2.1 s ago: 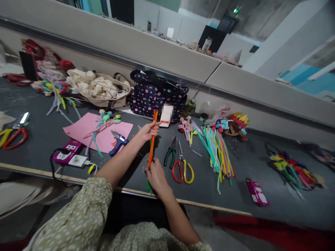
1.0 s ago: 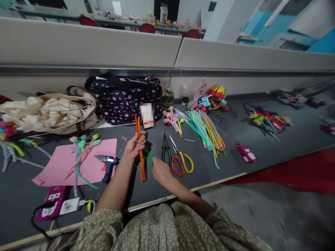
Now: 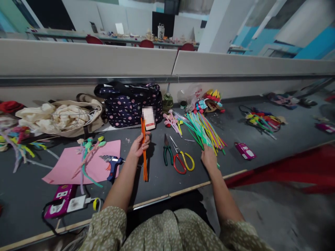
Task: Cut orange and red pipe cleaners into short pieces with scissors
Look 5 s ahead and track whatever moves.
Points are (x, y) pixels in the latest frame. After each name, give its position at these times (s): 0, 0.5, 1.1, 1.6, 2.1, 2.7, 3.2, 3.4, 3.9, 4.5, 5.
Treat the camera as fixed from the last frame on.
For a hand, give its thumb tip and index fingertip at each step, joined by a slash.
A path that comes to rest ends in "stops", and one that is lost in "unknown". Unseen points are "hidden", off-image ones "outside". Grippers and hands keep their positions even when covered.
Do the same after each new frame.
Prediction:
bunch of orange pipe cleaners: (144, 149) (145, 152) (146, 151) (145, 151) (145, 152) (146, 153) (146, 153) (146, 153) (149, 154) (157, 162) (158, 164)
green pipe cleaners: (200, 139) (199, 141) (200, 146) (197, 145) (199, 150) stops
short lilac pipe cleaner piece: (189, 140) (189, 140) (189, 140) (189, 140) (186, 140) (185, 130) hidden hidden hidden hidden hidden
left hand: (144, 133)/(148, 133) (147, 135)/(151, 134) (147, 135)/(151, 134) (147, 135)/(150, 134) (147, 135)/(152, 133) (149, 135)/(153, 134) (150, 136)/(153, 135) (150, 136)/(153, 135) (154, 138)/(156, 139) (165, 147)/(168, 153) (166, 150)/(169, 157)
right hand: (204, 151)/(204, 144) (203, 147)/(204, 142) (203, 152)/(202, 151) (199, 148)/(198, 149) (189, 140)/(188, 139) (185, 130)/(184, 131) (197, 127)/(195, 128) (204, 124)/(202, 124) (182, 129)/(180, 131) (165, 139)/(164, 141) (167, 139)/(168, 141)

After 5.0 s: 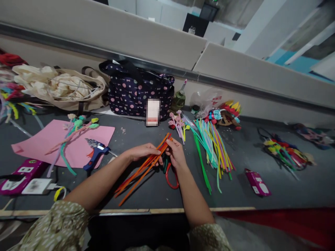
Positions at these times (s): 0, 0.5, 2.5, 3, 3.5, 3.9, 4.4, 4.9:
bunch of orange pipe cleaners: (146, 167) (147, 170) hidden (148, 134) (149, 131) (150, 131) (151, 131) (147, 135)
left hand: (161, 153)/(162, 162) (160, 158)/(159, 165) (158, 142)/(159, 137) (147, 129)/(149, 131) (140, 124)/(141, 126) (133, 120)/(137, 122) (123, 118)/(124, 121) (154, 140)/(156, 132)

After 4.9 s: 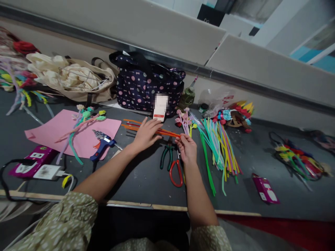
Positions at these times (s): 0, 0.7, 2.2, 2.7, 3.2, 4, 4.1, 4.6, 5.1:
bunch of orange pipe cleaners: (153, 130) (151, 128) hidden hidden hidden (158, 141) stops
green-handled pliers: (167, 153) (165, 153) (131, 127) (125, 118) stops
left hand: (161, 136)/(163, 128) (150, 130)/(152, 130) unknown
right hand: (181, 135)/(183, 136) (160, 150)/(171, 136) (134, 125)/(131, 112) (122, 117)/(118, 112) (135, 109)/(132, 107) (185, 144)/(183, 142) (184, 144)/(182, 141) stops

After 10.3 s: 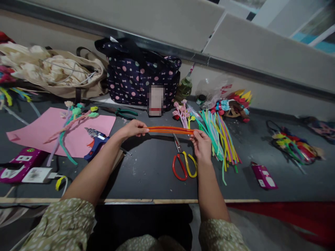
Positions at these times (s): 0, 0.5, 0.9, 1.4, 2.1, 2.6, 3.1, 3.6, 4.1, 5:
bunch of orange pipe cleaners: (163, 130) (164, 126) (162, 124) (160, 126) (161, 133) (151, 130) (150, 131) (149, 131) stops
single orange pipe cleaner: hidden hidden hidden hidden hidden hidden hidden hidden (159, 136) (168, 137)
red and yellow scissors: (183, 159) (183, 159) (183, 159) (183, 159) (183, 159) (183, 159) (183, 159) (181, 158) (182, 161) (197, 178)
left hand: (150, 132)/(147, 134) (146, 118)/(140, 123) (141, 113)/(138, 118) (137, 112)/(133, 114) (161, 136)/(159, 135) (153, 132)/(151, 132) (154, 135)/(153, 134) (158, 135)/(158, 136) (158, 134)/(156, 137) (166, 137)/(167, 136)
right hand: (194, 131)/(195, 131) (195, 131)/(197, 132) (194, 131)/(196, 132) (190, 132)/(192, 132) (188, 133)/(189, 133) (186, 133)/(187, 131) (189, 152)/(187, 147) (181, 164)/(183, 154) (185, 167)/(186, 157) (197, 184)/(195, 181)

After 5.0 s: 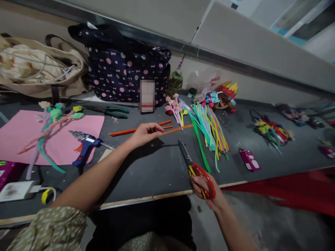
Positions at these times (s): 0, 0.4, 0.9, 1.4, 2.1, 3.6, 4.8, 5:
single orange pipe cleaner: (163, 133) (146, 145) (149, 154) (144, 153) (146, 158) (146, 171) (136, 155) (135, 151)
red and yellow scissors: (195, 171) (202, 168) (203, 170) (202, 169) (194, 165) (190, 161) (185, 161) (185, 162)
left hand: (162, 134)/(162, 132) (160, 133)/(162, 128) (165, 148)/(169, 143) (161, 147)/(165, 143) (164, 153)/(168, 150) (167, 159)/(169, 152) (163, 150)/(164, 148) (161, 145)/(162, 144)
right hand: (194, 176)/(192, 174) (197, 179)/(193, 161) (194, 173)/(189, 165) (192, 164)/(190, 169) (185, 160)/(183, 165) (181, 158)/(185, 166) (178, 159)/(182, 167) (177, 159)/(180, 166)

